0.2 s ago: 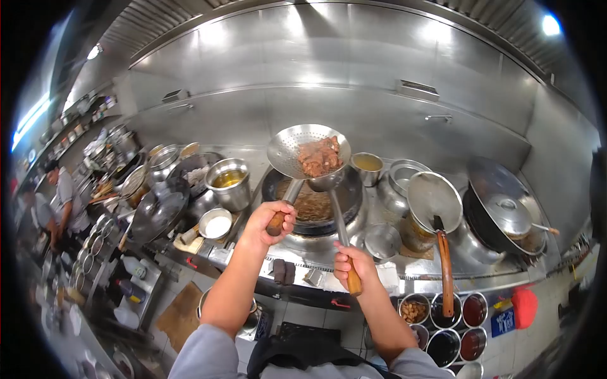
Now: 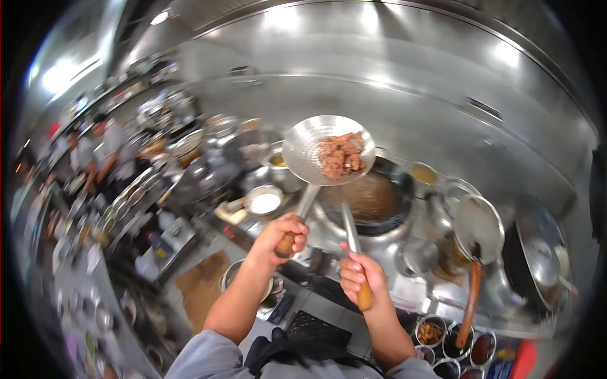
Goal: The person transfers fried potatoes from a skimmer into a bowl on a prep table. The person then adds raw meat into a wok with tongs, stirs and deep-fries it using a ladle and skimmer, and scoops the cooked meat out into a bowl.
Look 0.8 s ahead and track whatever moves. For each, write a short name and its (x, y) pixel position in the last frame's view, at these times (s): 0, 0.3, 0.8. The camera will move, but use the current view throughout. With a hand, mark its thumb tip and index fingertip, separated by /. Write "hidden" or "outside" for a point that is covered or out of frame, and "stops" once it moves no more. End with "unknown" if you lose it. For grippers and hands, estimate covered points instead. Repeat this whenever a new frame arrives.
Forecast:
perforated steel skimmer: (324, 155) (173, 229) (84, 323)
steel ladle with wooden handle: (348, 216) (233, 267) (112, 322)
fried meat pieces: (341, 155) (182, 223) (84, 317)
left hand: (299, 228)/(298, 221) (196, 318)/(194, 295) (124, 368)/(120, 363)
right hand: (354, 255)/(345, 248) (273, 308)/(256, 300) (137, 331)/(132, 333)

